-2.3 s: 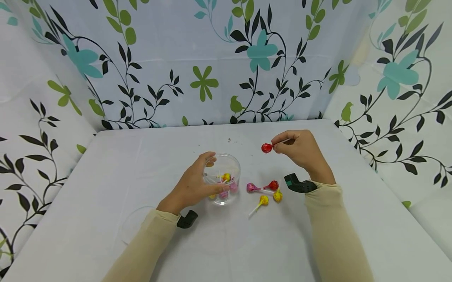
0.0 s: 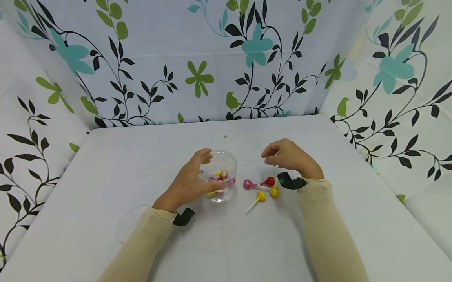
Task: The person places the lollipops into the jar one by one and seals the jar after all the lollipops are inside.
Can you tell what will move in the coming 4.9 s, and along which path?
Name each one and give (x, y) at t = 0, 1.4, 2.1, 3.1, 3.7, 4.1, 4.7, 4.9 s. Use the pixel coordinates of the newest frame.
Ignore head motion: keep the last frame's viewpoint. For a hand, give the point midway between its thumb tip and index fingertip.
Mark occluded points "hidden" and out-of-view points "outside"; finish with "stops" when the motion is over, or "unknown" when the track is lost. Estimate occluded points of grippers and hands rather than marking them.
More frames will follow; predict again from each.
red lollipop: (269, 182) (265, 163) (260, 145) (241, 148) (232, 157) (218, 178) hidden hidden
pink lollipop: (249, 184) (249, 184) (249, 184) (249, 184) (249, 184) (249, 184) (238, 184) (239, 184)
right hand: (260, 159) (261, 163) (255, 146) (236, 149) (228, 157) (231, 160) (236, 177) (238, 178)

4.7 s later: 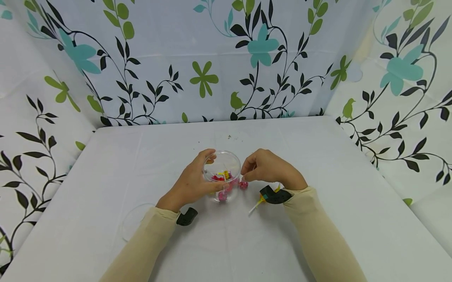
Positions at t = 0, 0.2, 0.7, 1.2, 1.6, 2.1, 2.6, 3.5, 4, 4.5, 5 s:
pink lollipop: (243, 185) (243, 185) (245, 184) (245, 172) (247, 164) (249, 155) (247, 148) (237, 153) (233, 158) (232, 163) hidden
right hand: (240, 178) (241, 178) (247, 173) (250, 161) (253, 152) (257, 143) (258, 137) (248, 141) (241, 147) stops

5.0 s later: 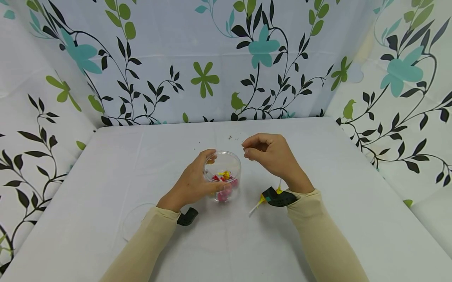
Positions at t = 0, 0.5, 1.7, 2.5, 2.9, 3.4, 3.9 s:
yellow lollipop: (279, 190) hidden (278, 193) (269, 174) (265, 162) (260, 153) (249, 154)
right hand: (241, 149) (249, 148) (275, 179) (271, 164) (270, 153) (266, 145) (257, 145)

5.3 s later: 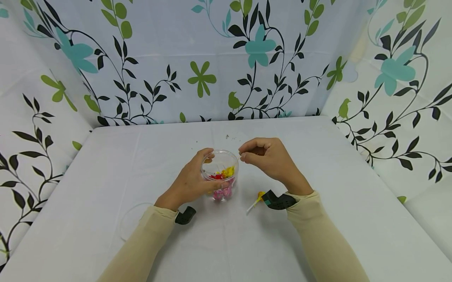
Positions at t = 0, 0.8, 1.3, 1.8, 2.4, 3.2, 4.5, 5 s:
yellow lollipop: (260, 196) (260, 196) (260, 196) (262, 199) (259, 189) (259, 161) (242, 151) (235, 158)
right hand: (238, 154) (248, 165) (256, 187) (254, 195) (252, 185) (255, 156) (239, 149) (232, 154)

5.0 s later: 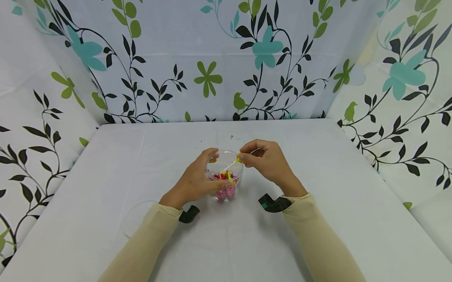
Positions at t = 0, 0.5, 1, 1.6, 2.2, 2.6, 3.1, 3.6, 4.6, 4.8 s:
yellow lollipop: (239, 158) (225, 175) hidden hidden hidden hidden hidden hidden hidden hidden
clear round plastic lid: (140, 219) (140, 219) (140, 219) (140, 219) (151, 222) (161, 204) (195, 178) (225, 170) (232, 167) (232, 167)
left hand: (222, 165) (222, 165) (213, 165) (155, 199) (154, 210) (169, 190) (196, 166) (217, 163) (229, 165) (228, 165)
right hand: (237, 154) (235, 156) (231, 161) stops

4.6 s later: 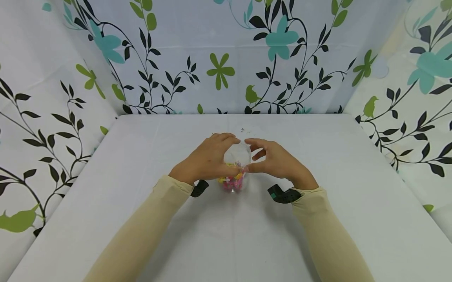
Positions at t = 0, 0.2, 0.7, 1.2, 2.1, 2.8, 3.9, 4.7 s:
left hand: (236, 156) (236, 156) (227, 153) (224, 155) stops
right hand: (241, 154) (239, 155) (229, 156) (223, 160) (223, 161) (224, 161) stops

